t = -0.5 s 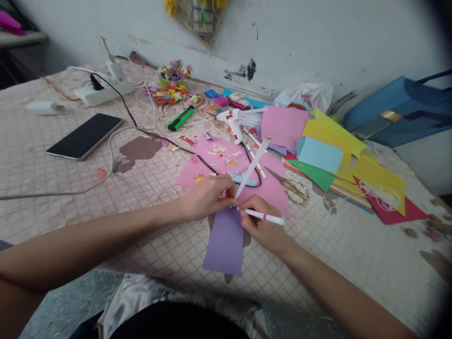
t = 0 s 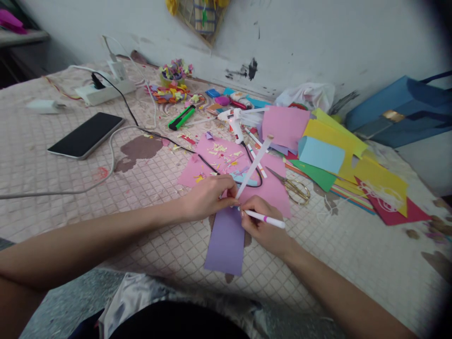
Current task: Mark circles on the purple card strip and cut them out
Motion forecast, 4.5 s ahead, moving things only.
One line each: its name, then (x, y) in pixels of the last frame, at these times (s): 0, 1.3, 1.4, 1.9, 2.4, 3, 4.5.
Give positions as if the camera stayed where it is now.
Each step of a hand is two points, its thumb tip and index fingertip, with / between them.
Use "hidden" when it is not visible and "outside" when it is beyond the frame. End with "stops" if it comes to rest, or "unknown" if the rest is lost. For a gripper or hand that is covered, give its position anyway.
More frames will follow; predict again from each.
white marker with purple band: (261, 218) (274, 206) (271, 197) (258, 173) (254, 175) (250, 177) (242, 172)
right hand: (244, 212)/(243, 216) (250, 205)/(249, 207) (252, 200)/(251, 203) (245, 179)/(247, 188) (240, 183)/(242, 188) (238, 186)/(240, 189) (230, 187)/(234, 188)

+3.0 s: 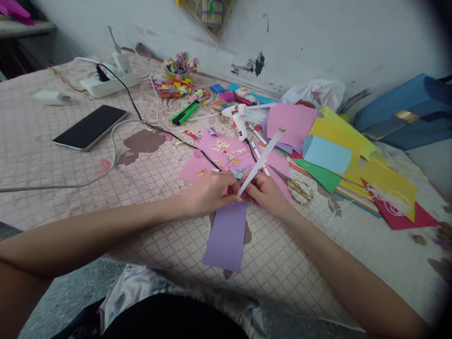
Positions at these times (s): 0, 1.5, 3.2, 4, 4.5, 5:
translucent hot glue stick: (261, 162) (262, 163) (263, 167) (252, 161) (233, 149) (241, 158)
white marker with purple band: (252, 174) (244, 169) (234, 157) (283, 204) (274, 212) (273, 214)
right hand: (240, 183)/(242, 187) (232, 184)/(235, 185) (232, 171)/(235, 173) (263, 193)/(254, 189) (257, 201)/(247, 194) (257, 202)/(247, 195)

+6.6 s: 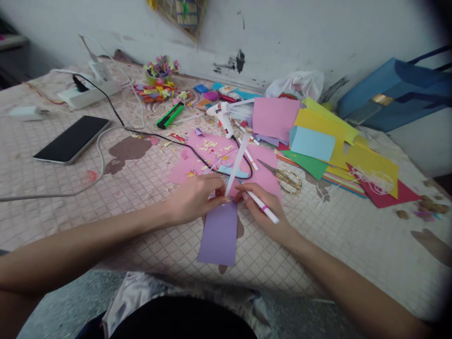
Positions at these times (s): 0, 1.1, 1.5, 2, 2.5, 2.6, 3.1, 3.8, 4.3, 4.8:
translucent hot glue stick: (237, 164) (243, 163) (244, 164) (245, 164) (247, 164) (248, 164) (248, 164) (249, 164) (249, 164) (244, 161)
white marker with purple band: (261, 205) (254, 188) (253, 187) (252, 183) (250, 178) (250, 178) (246, 175) (232, 169) (233, 167) (251, 179)
right hand: (245, 196)/(235, 190) (237, 192)/(239, 196) (236, 192)/(237, 196) (235, 192)/(235, 194) (233, 187)/(234, 192) (233, 187)/(234, 193) (230, 187)/(230, 191) (220, 187)/(222, 191) (220, 185)/(225, 188) (234, 187)/(237, 190)

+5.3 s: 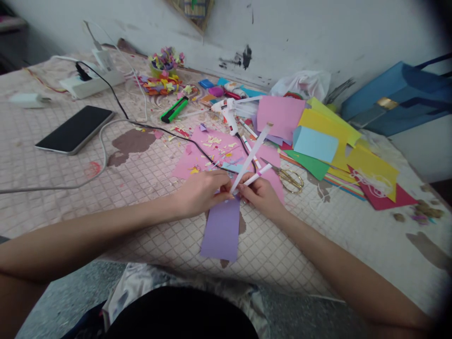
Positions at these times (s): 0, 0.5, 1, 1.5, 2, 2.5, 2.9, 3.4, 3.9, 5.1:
translucent hot glue stick: (249, 158) (250, 158) (250, 158) (250, 158) (251, 158) (252, 158) (251, 157) (252, 157) (253, 157) (222, 140)
white marker with purple band: (254, 177) (253, 178) (257, 186) (259, 200) (258, 207) (255, 213) (247, 226) (231, 238) (228, 236) hidden
left hand: (230, 196)/(225, 195) (229, 196)/(225, 196) (231, 195)/(224, 195) (232, 196)/(225, 195) (232, 196)/(224, 195) (232, 196)/(224, 195) (231, 196)/(225, 195) (230, 195)/(225, 195) (230, 195)/(224, 195) (228, 185)/(219, 186)
right hand: (236, 185)/(237, 190) (236, 187)/(236, 192) (238, 193)/(241, 196) (240, 200)/(240, 205) (239, 204)/(238, 208) (235, 208)/(235, 213) (232, 215)/(230, 216) (227, 218)/(221, 218) (225, 216)/(221, 218) unknown

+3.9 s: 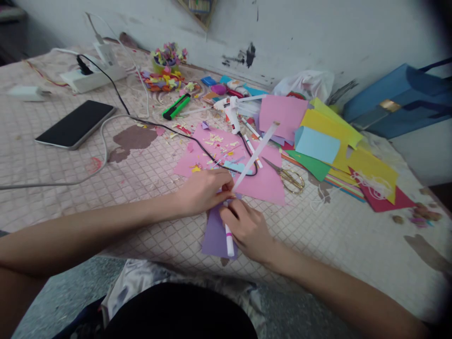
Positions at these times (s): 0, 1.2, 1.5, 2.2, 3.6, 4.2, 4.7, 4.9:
translucent hot glue stick: (255, 156) (225, 138) (223, 140) (221, 145) (242, 162) (252, 166) stops
white marker with purple band: (229, 234) hidden hidden (359, 186) (266, 200) (262, 188) (254, 178) (253, 176)
left hand: (231, 194)/(226, 194) (230, 183)/(221, 184) (229, 183)/(220, 184) (228, 184)/(220, 185) (230, 200)/(225, 199) stops

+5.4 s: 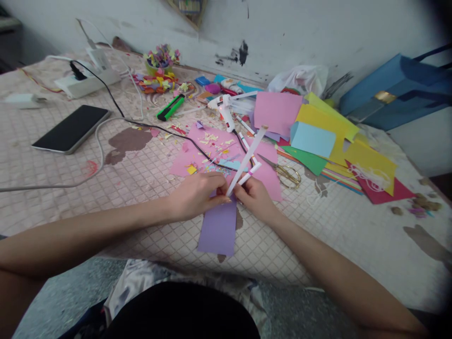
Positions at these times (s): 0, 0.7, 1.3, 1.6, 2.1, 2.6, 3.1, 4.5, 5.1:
white marker with purple band: (247, 175) (255, 194) (254, 205) (252, 206) (252, 212) (251, 216) (241, 230) (251, 183) (249, 179)
right hand: (231, 185)/(231, 190) (234, 197)/(238, 202) (235, 202)/(237, 208) (235, 203)/(237, 210) (234, 206)/(234, 212) (232, 210)/(231, 216) (227, 219)/(224, 221) (235, 184)/(238, 191) (232, 184)/(235, 191)

